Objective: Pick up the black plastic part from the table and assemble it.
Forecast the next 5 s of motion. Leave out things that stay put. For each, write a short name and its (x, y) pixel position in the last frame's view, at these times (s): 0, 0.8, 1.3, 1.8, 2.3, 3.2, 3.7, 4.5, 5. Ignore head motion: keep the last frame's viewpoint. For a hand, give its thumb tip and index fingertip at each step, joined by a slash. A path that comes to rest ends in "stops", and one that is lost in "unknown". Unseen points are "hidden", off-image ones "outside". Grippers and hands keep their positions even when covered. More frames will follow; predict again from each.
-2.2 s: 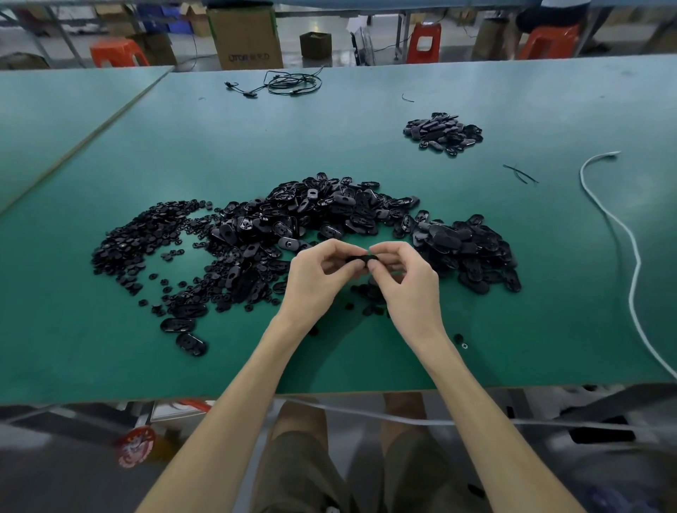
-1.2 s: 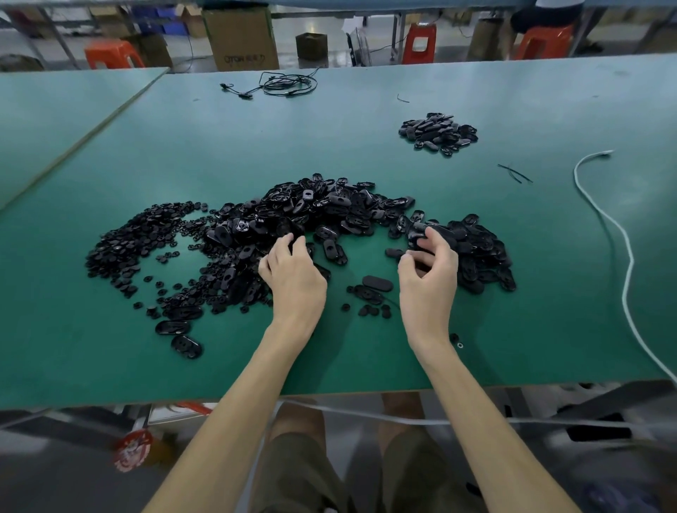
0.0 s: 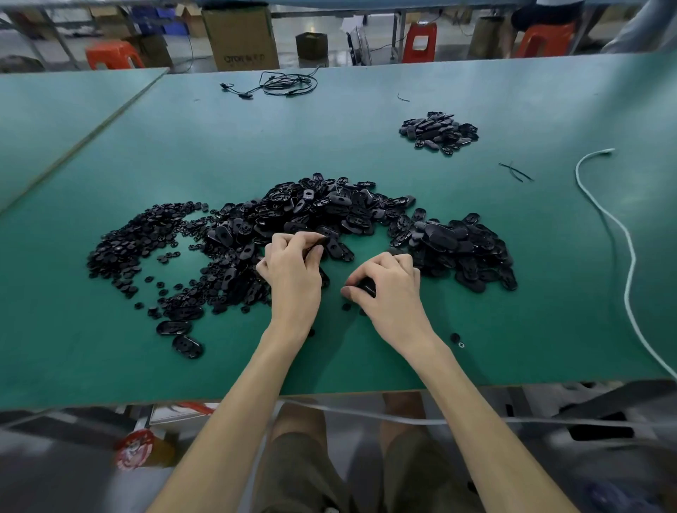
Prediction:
black oval plastic part: (317, 244) (356, 251) (362, 253) (357, 251) (356, 251) (364, 256) (363, 258) (365, 257) (353, 262)
left hand: (315, 247)/(320, 237) (351, 260)/(353, 250) (353, 265)/(358, 249) (348, 263)/(352, 249) (348, 264)/(352, 251) (358, 269)/(360, 257) (357, 265)/(358, 262) (356, 263)/(357, 262) (353, 272)/(353, 268)
right hand: (342, 287)/(348, 284) (364, 262)/(364, 260) (373, 257)/(372, 254) (376, 257)/(368, 250) (377, 257)/(369, 251) (368, 262)/(370, 259) (371, 261)/(372, 258) (372, 259)/(369, 243) (366, 268)/(360, 261)

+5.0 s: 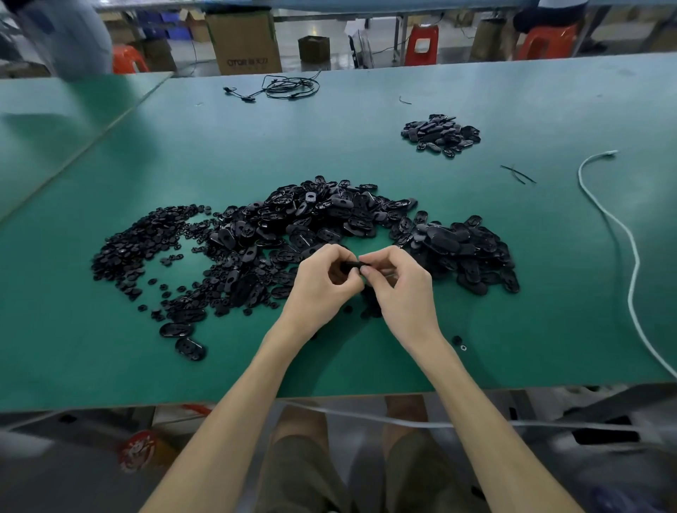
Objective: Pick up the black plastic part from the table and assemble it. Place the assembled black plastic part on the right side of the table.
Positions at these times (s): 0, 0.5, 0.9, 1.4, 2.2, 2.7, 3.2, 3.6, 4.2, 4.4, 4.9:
black oval plastic part: (354, 264) (357, 263) (408, 233) hidden hidden hidden hidden hidden hidden hidden hidden
black oval plastic part: hidden hidden hidden hidden hidden hidden (326, 259) (325, 261) (356, 257) stops
small round black button: (348, 309) (348, 309) (348, 309) (348, 309) (340, 306) (340, 292) hidden hidden hidden hidden hidden
left hand: (354, 274)/(354, 271) (354, 266)/(357, 264) (309, 257)/(327, 239) (311, 259)/(312, 236) (311, 238)/(313, 239) (320, 247)/(326, 241) (331, 257)/(329, 248) (330, 264)/(329, 251) (352, 265)/(356, 249) (350, 265)/(354, 250) (339, 265)/(352, 253)
right hand: (367, 271)/(360, 264) (375, 267)/(362, 262) (408, 257)/(410, 228) (400, 258)/(412, 221) (328, 306)/(344, 303) (335, 289)/(345, 288) (344, 278)/(351, 286) (352, 270)/(355, 282) (368, 264)/(362, 249) (366, 266)/(362, 255) (362, 267)/(358, 252)

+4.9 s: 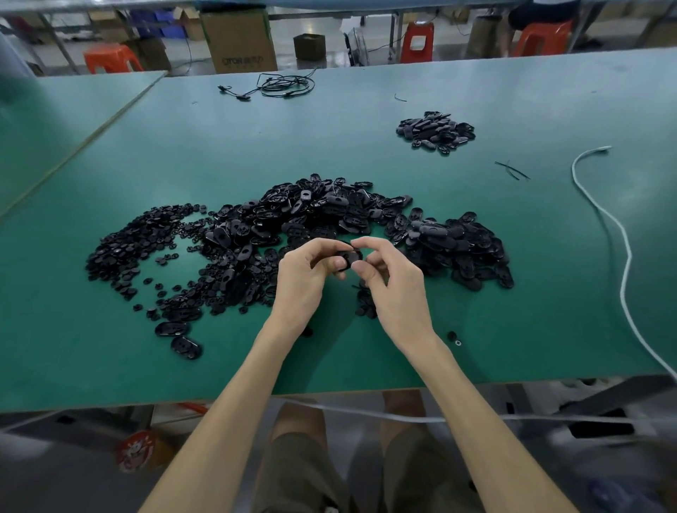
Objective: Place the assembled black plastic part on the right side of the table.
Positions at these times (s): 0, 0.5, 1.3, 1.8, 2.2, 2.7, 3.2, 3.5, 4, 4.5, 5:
black oval plastic part: (350, 256) (337, 245) (349, 250) (352, 251) (355, 255) (358, 257) (346, 256) (356, 259) (347, 264) (348, 264) (343, 269)
left hand: (335, 262)/(347, 250) (336, 249)/(334, 247) (338, 260)/(346, 242) (343, 261)/(347, 245) (350, 263)/(354, 249) (355, 268)/(358, 252) (344, 262)/(348, 247) (353, 268)/(358, 253) (342, 271)/(354, 259) (343, 270)/(354, 258) (330, 282)/(349, 266)
right hand: (357, 264)/(353, 249) (369, 255)/(371, 248) (370, 261)/(365, 252) (370, 260)/(371, 253) (366, 262)/(369, 258) (368, 264)/(369, 263) (358, 268)/(347, 250) (368, 262)/(364, 253) (359, 270)/(361, 264) (360, 268)/(358, 265) (358, 274)/(350, 270)

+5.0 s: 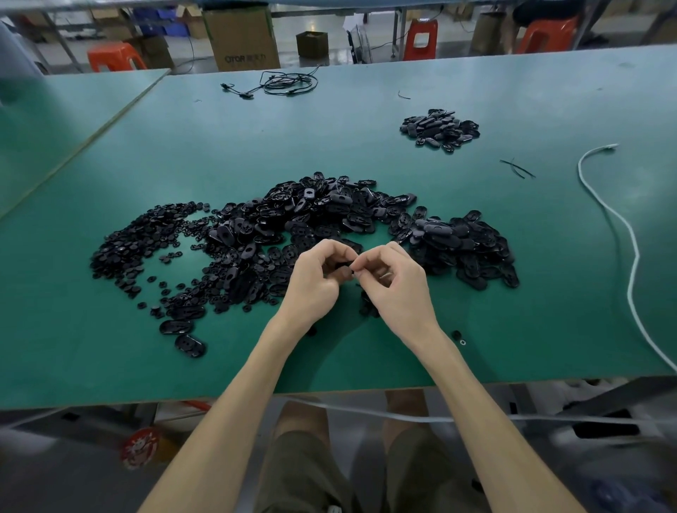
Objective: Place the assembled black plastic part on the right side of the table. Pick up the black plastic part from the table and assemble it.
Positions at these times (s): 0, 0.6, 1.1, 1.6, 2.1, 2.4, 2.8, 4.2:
black oval plastic part: (346, 268) (342, 269) (412, 233) (409, 246) (398, 253) (397, 250) (410, 240) hidden
black oval plastic part: hidden hidden hidden (331, 258) (332, 252) (331, 250) (330, 250) (324, 234)
left hand: (333, 281)/(352, 265) (326, 287)/(351, 269) (330, 257)/(341, 227) (337, 261)/(336, 251) (331, 250)/(333, 252) (329, 248)/(332, 251) (327, 241)/(333, 246) (323, 239)/(331, 225)
right hand: (361, 273)/(354, 269) (360, 276)/(348, 276) (414, 249)/(412, 229) (412, 247)/(422, 240) (408, 254)/(407, 245) (402, 256)/(402, 243) (417, 251)/(418, 236) (308, 330)/(318, 323)

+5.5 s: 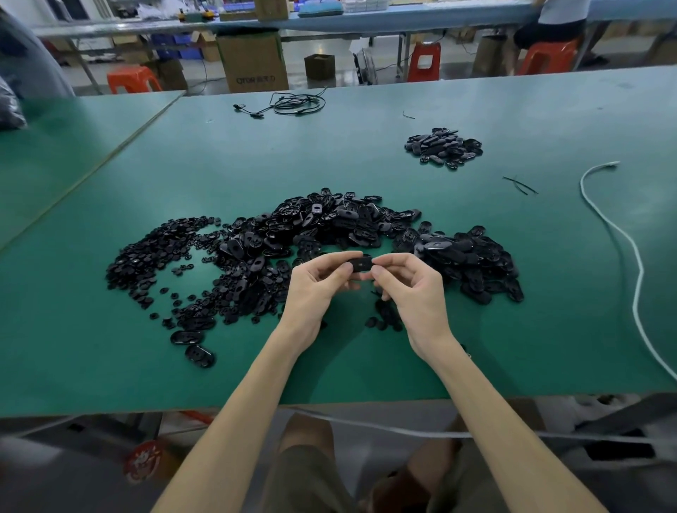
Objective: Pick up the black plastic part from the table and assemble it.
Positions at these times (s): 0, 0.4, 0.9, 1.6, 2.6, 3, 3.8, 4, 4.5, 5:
black oval plastic part: (360, 264) (364, 271) (361, 265) (365, 268) (369, 269) (366, 273) (364, 275) (369, 273) (366, 275) (437, 254)
left hand: (349, 267)/(359, 256) (357, 282)/(372, 256) (355, 264)/(359, 262) (359, 268)/(363, 259) (355, 266)/(363, 261) (366, 278)/(364, 273) (365, 281)/(364, 274) (363, 280)/(361, 274) (363, 281)/(361, 273) (338, 274)/(348, 249)
right hand: (374, 270)/(375, 265) (375, 269)/(374, 259) (372, 271)/(374, 267) (372, 271)/(375, 269) (368, 271)/(384, 263) (371, 274)/(377, 267) (371, 275)/(374, 270) (376, 275)/(372, 267) (377, 276)/(370, 270) (435, 263)/(462, 239)

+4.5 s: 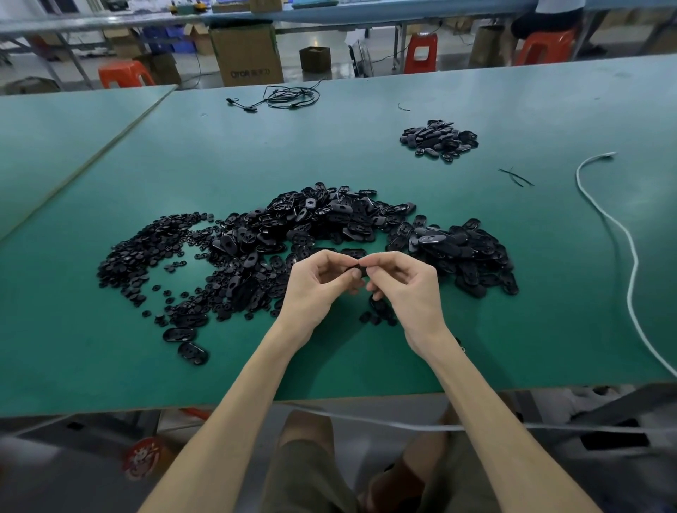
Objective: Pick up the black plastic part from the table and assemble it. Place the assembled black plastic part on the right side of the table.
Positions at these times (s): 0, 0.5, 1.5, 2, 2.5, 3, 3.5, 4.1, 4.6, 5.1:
black oval plastic part: (360, 270) (431, 247) hidden hidden hidden hidden hidden hidden hidden hidden
black oval plastic part: hidden (326, 259) (331, 260) (310, 251) (333, 256) (342, 258) (339, 257) (347, 260) (358, 261) (361, 264)
left hand: (357, 276)/(355, 268) (331, 269)/(341, 244) (336, 260)/(334, 250) (301, 244)/(303, 238) (326, 251)/(326, 240) (340, 264)/(339, 244) (341, 260)/(341, 246) (345, 262)/(343, 248) (354, 266)/(350, 257) (358, 273)/(354, 262)
right hand: (370, 270)/(362, 264) (429, 256)/(456, 231) (335, 295)/(342, 284) (314, 326)/(304, 310) (337, 301)/(338, 303) (369, 265)/(367, 255) (367, 264)/(368, 255) (368, 266)/(370, 258) stops

